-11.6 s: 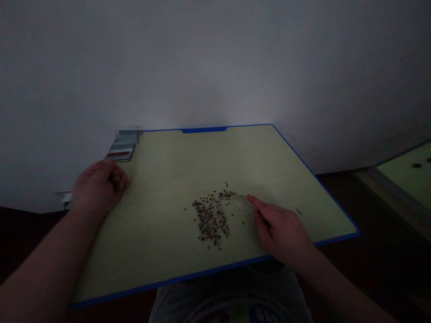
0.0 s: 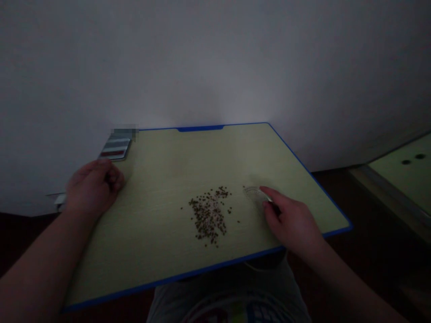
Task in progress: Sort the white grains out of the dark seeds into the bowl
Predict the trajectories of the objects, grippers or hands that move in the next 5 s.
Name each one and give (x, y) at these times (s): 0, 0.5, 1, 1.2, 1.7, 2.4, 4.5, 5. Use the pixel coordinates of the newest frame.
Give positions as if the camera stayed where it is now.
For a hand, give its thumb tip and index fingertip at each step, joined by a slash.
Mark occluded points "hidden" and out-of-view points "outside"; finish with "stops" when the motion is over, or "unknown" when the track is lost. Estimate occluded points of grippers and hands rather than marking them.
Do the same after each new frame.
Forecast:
curved metal tweezers: (259, 192) (256, 185) (254, 191) (255, 187) (261, 179) (245, 190) (250, 188) (253, 183)
right hand: (265, 203)/(258, 189) (266, 195)/(257, 183) (263, 203)/(254, 189) (259, 195)/(252, 182) (265, 187)/(263, 174) (256, 196)/(242, 185) (255, 198)/(250, 183) (257, 195)/(252, 180)

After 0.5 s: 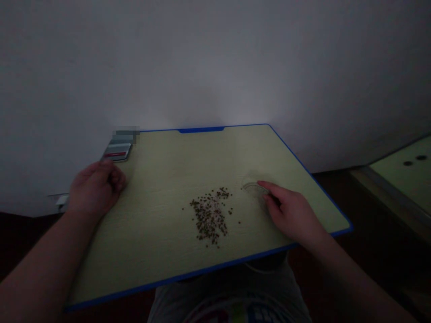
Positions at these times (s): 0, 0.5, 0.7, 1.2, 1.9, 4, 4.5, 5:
curved metal tweezers: (257, 186) (254, 192) (256, 187) (261, 180) (246, 191) (251, 189) (253, 184) (251, 182)
right hand: (267, 196)/(257, 184) (263, 204)/(255, 190) (259, 196)/(252, 183) (266, 188)/(263, 174) (256, 197)/(243, 185) (256, 199)/(250, 184) (258, 196)/(253, 181) (255, 193)/(250, 178)

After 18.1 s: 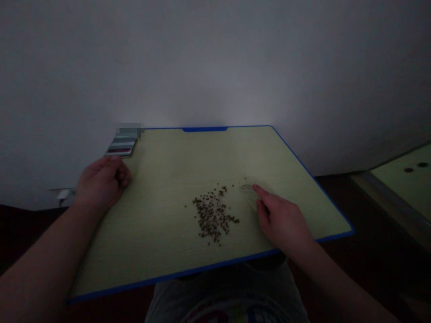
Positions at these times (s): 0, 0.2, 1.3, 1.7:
curved metal tweezers: (253, 189) (255, 194) (241, 190) (263, 171)
right hand: (259, 203)/(252, 187) (263, 206)/(254, 191) (253, 199)/(240, 187) (270, 178)/(263, 167)

